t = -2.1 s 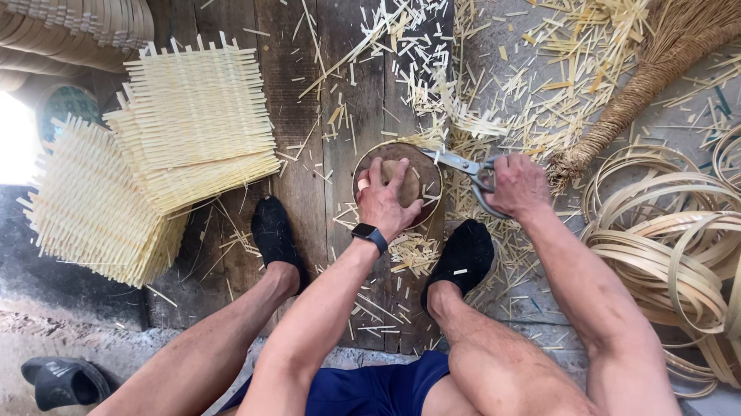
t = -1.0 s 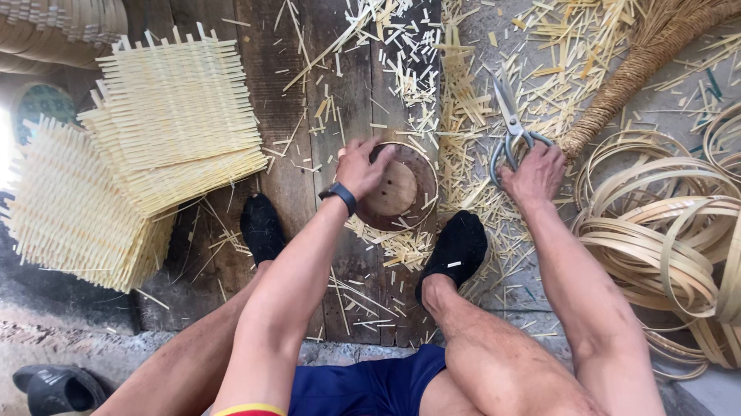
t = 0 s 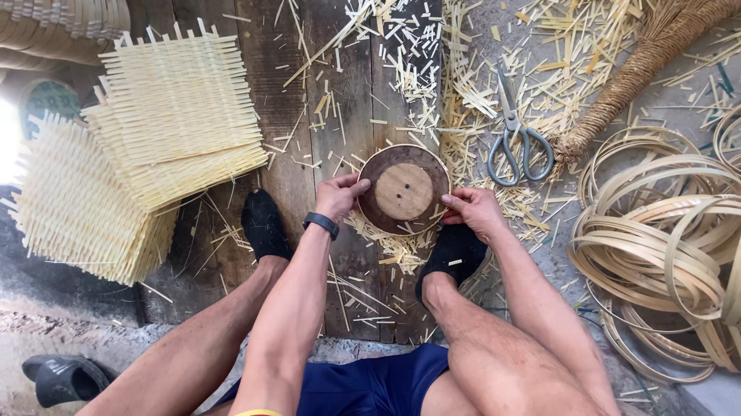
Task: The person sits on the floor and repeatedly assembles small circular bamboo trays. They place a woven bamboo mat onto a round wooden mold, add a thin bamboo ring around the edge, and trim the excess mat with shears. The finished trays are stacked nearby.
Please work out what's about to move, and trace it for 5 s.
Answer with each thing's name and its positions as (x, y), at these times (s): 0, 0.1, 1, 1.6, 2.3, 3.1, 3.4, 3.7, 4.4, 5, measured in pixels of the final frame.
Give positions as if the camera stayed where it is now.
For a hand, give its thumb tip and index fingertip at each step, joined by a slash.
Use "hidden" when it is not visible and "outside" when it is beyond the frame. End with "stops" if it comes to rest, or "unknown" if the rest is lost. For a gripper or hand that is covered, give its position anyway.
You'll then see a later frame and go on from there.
round wooden mold: (403, 190) (403, 189) (400, 177) (429, 187) (450, 195) (392, 168) (389, 167) hidden hidden hidden
round woven bamboo tray: (403, 190) (402, 192) (390, 197) (351, 197) outside stops
woven bamboo mat: (183, 98) (183, 98) (183, 98) (183, 98) (183, 98) (166, 91) (187, 63) (390, 171) (391, 161) (402, 178)
left hand: (368, 182)/(364, 177) (366, 180)/(361, 176) (371, 192)/(375, 195) (349, 160)/(358, 155) (387, 142)/(387, 141) (188, 143)/(185, 128) (194, 111)/(193, 94) (377, 235)/(394, 222) (347, 168)/(334, 153) (324, 153)/(314, 143)
right hand: (444, 198)/(443, 199) (444, 198)/(443, 199) (437, 192)/(453, 171) (446, 198)/(445, 167) (478, 205)/(459, 180) (444, 190)/(436, 194) (453, 180)/(441, 180) (441, 174)/(442, 166) (437, 167)/(455, 152) outside

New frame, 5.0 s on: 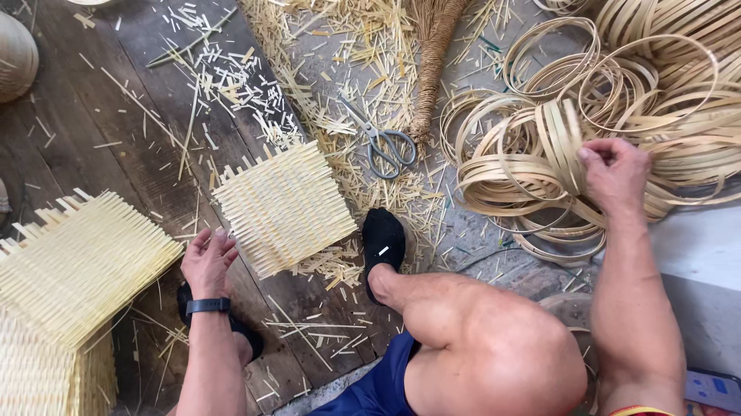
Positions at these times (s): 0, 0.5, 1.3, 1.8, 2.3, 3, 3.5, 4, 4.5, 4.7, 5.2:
thin bamboo ring: (648, 87) (593, 140) (449, 134) (295, 214) (275, 203) (262, 212) (271, 224) (283, 208) (284, 205) stops
left hand: (221, 232)/(211, 230) (219, 234)/(212, 229) (278, 194)/(289, 179) (199, 209)/(226, 224) (196, 225)/(216, 240) (241, 238)/(230, 239) (182, 223)/(200, 242) (234, 220)/(228, 218) (245, 224)/(238, 223) stops
right hand: (582, 149)/(586, 147) (568, 159)/(571, 146) (488, 129)/(483, 129) (306, 124)/(334, 160) (308, 128)/(318, 161) (290, 160)/(288, 184) (297, 161)/(301, 185) (316, 188)/(318, 178) stops

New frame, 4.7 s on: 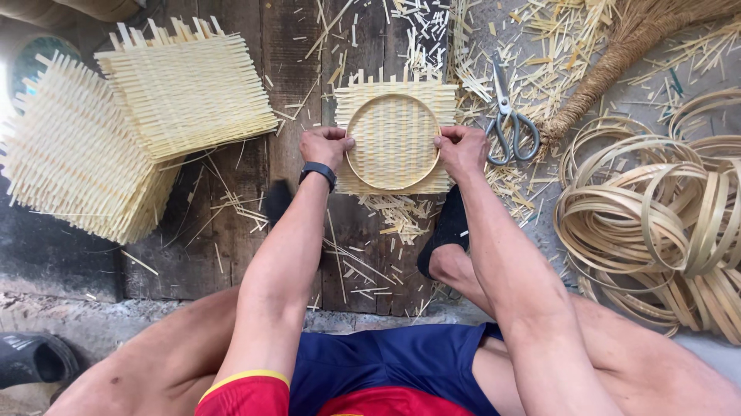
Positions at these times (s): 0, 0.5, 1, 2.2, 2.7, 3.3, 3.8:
woven bamboo mat: (394, 136) (394, 136) (394, 136) (399, 144) (396, 153) (407, 152) (423, 133)
thin bamboo ring: (394, 141) (395, 142) (400, 150) (399, 151) (395, 155) (407, 154) hidden
left hand: (350, 139)/(343, 132) (352, 139)/(345, 134) (356, 141)/(348, 134) (394, 97)/(392, 96) (366, 96)/(360, 97) (387, 114)/(367, 96) (377, 176)/(399, 167)
right hand: (437, 137)/(440, 129) (438, 136)/(443, 129) (444, 136)/(449, 133) (412, 101)/(409, 103) (393, 98)/(407, 120) (445, 77)/(456, 84) (509, 170)/(522, 168)

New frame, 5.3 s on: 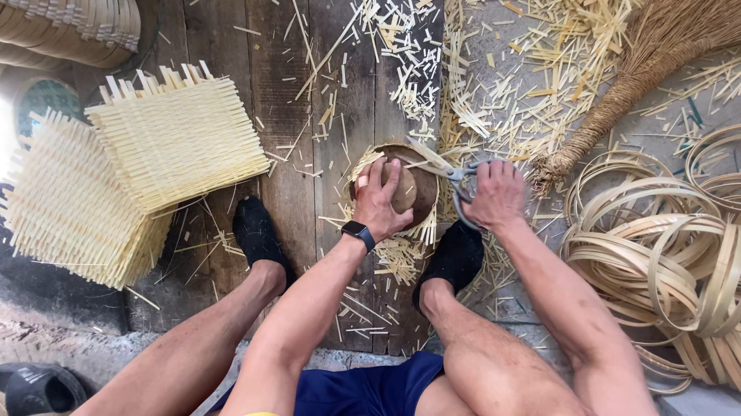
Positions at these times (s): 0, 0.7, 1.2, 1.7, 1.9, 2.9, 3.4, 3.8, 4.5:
metal shears: (455, 174) (461, 176) (450, 173) (456, 177) (460, 178) (451, 169) (457, 174) (456, 173) (514, 146)
left hand: (407, 213)/(398, 158) (413, 204)/(369, 158) (410, 216)/(409, 165) (396, 231)/(424, 184) (416, 214)/(379, 161) (411, 224)/(405, 166) (408, 226)/(406, 170) (390, 232)/(415, 186) (397, 153)/(393, 153)
right hand: (475, 190)/(490, 180) (476, 189)/(493, 177) (469, 191)/(488, 175) (468, 188)/(486, 175) (471, 190)/(493, 174) (472, 190)/(484, 168) (477, 183)/(487, 176) (479, 180)/(490, 173) (457, 189)/(465, 180)

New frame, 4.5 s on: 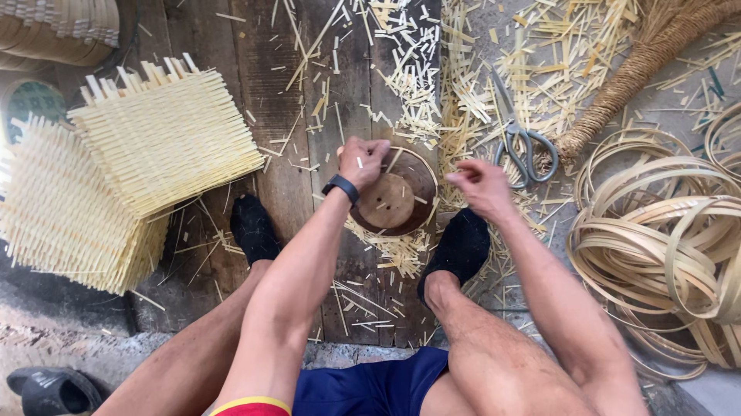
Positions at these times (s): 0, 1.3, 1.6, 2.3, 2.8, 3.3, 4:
round wooden mold: (391, 193) (399, 183) (399, 183) (414, 186) (463, 196) (423, 192) (377, 167)
woven bamboo mat: (391, 193) (399, 184) (399, 184) (397, 168) (357, 197) hidden hidden
thin bamboo ring: hidden (399, 184) (399, 184) (396, 170) (358, 195) hidden hidden
woven bamboo mat: (167, 140) (167, 140) (167, 140) (167, 140) (167, 140) (167, 140) (146, 144)
left hand: (389, 143)/(385, 143) (365, 207)/(369, 208) (373, 207)/(379, 210) (368, 170)/(375, 151) (325, 201)/(325, 207) (393, 167)/(397, 174) (204, 181)/(184, 156)
right hand: (454, 179)/(462, 169) (436, 207)/(434, 209) (432, 205)/(432, 208) (417, 211)/(436, 171) (479, 216)/(481, 181) (457, 193)/(433, 182) (424, 196)/(417, 197)

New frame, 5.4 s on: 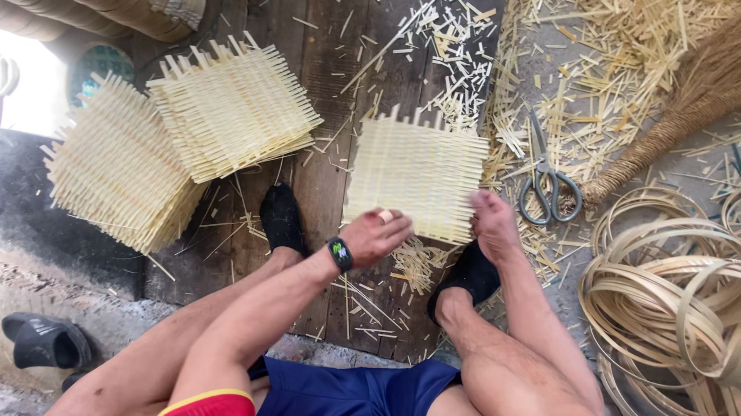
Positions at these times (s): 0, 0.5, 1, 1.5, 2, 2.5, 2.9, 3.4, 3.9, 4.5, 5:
woven bamboo mat: (415, 177) (414, 184) (427, 178) (428, 201) stops
thin bamboo ring: hidden hidden hidden outside (564, 218) (493, 214) (419, 179) (455, 261) (436, 306) (460, 288) hidden
left hand: (396, 228)/(413, 221) (369, 185)/(360, 178) (374, 174)/(353, 154) (345, 153)/(321, 136) (462, 151)/(492, 171) (416, 145)/(412, 174) (365, 150)/(416, 159) (425, 209)/(442, 207) (424, 175)/(424, 234) (400, 183)/(453, 217) (359, 155)/(385, 149)
right hand: (470, 198)/(464, 193) (455, 202)/(458, 194) (646, 235)/(663, 225) outside (738, 213)/(704, 247) (598, 162)/(569, 192) (427, 251)/(434, 240) (453, 237)/(476, 213) (427, 242)/(424, 234) (447, 221)/(456, 217) (647, 130)/(635, 132)

